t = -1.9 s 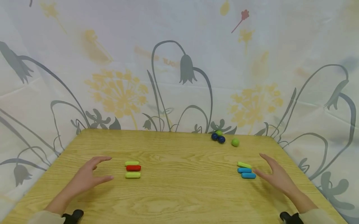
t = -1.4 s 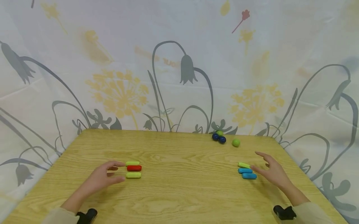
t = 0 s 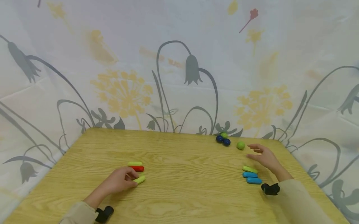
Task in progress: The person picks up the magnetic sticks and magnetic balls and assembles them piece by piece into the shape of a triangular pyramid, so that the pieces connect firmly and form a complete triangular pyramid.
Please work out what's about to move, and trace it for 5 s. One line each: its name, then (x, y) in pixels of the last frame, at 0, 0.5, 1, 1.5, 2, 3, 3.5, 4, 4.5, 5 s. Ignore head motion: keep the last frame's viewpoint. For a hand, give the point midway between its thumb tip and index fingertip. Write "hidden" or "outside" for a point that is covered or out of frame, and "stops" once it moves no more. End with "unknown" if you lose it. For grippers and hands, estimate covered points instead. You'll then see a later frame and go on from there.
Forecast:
yellow-green magnetic stick: (139, 180) (141, 185) (143, 186) (143, 186) (146, 187) (164, 181) (171, 182) (177, 184) (180, 185) (181, 188)
green magnetic ball: (241, 146) (241, 146) (240, 146) (239, 152) (232, 156) (214, 169) (204, 177) (194, 179) (189, 179) (189, 180)
left hand: (141, 181) (143, 185) (144, 186) (144, 187) (147, 187) (165, 182) (172, 183) (178, 183) (181, 186) (182, 186)
right hand: (248, 149) (246, 143) (239, 144) (237, 152) (230, 155) (213, 168) (203, 175) (194, 178) (189, 179) (195, 177)

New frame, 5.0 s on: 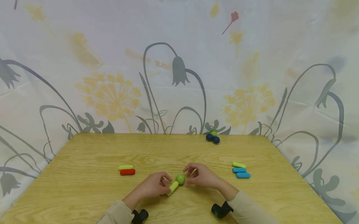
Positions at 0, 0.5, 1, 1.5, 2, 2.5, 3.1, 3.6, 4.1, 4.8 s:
light blue magnetic stick: (243, 175) (243, 175) (243, 175) (243, 175) (243, 175) (243, 175) (242, 181) (233, 186) (222, 183) (208, 185)
left hand: (174, 186) (176, 183) (186, 186) (180, 183) stops
right hand: (186, 177) (202, 175) (216, 176) (227, 176) (238, 175) (243, 175) (241, 181) (233, 186) (221, 183) (209, 184)

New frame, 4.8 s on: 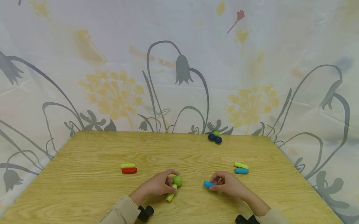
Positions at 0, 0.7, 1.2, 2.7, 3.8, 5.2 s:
yellow-green magnetic stick: (172, 194) (172, 193) (171, 194) (172, 194) (172, 193) (179, 201)
light blue magnetic stick: (210, 185) (196, 183) (189, 187) (188, 187) (188, 186) (186, 182)
dark blue magnetic ball: (218, 140) (218, 140) (218, 140) (218, 140) (221, 148) (201, 180)
right hand: (211, 184) (197, 183) (190, 184) (214, 149) (218, 149) (200, 180)

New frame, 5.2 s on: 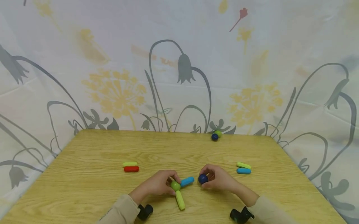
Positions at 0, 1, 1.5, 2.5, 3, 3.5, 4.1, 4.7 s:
light blue magnetic stick: (243, 170) (243, 170) (243, 170) (243, 170) (246, 178) (239, 190) (218, 198) (200, 198)
right hand: (202, 179) (198, 181) (206, 182) (241, 174) (243, 177) (236, 188) (216, 194) (200, 186)

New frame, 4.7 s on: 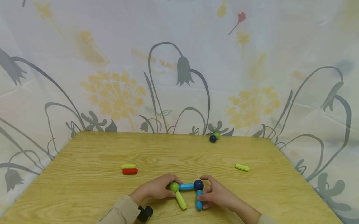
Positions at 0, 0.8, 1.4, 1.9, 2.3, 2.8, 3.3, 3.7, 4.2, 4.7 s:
dark blue magnetic ball: (213, 139) (213, 139) (213, 139) (213, 139) (212, 141) (212, 153) (211, 169) (201, 190) (193, 212) (192, 207)
right hand: (199, 187) (207, 178) (212, 154) (214, 141) (215, 141) (213, 153) (210, 170) (201, 190) (194, 211) (193, 206)

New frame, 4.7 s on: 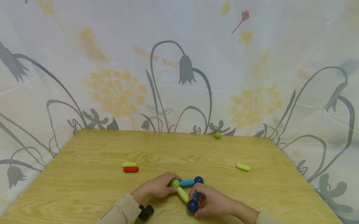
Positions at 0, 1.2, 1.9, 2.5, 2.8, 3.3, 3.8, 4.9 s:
green magnetic ball: (175, 184) (174, 195) stops
light blue magnetic stick: (187, 183) (179, 183) stops
dark blue magnetic ball: (199, 180) (183, 173) stops
light blue magnetic stick: (196, 195) (191, 183) stops
dark blue magnetic ball: (192, 206) (199, 194) stops
yellow-green magnetic stick: (243, 167) (243, 167) (243, 167) (243, 166) (241, 170) (229, 174) (214, 176) (199, 187)
left hand: (182, 185) (177, 192) (177, 191) (177, 191) (177, 191) (177, 191) (174, 190) (136, 170)
right hand: (194, 205) (218, 179) (238, 168) (241, 166) (239, 169) (227, 173) (213, 175) (196, 185)

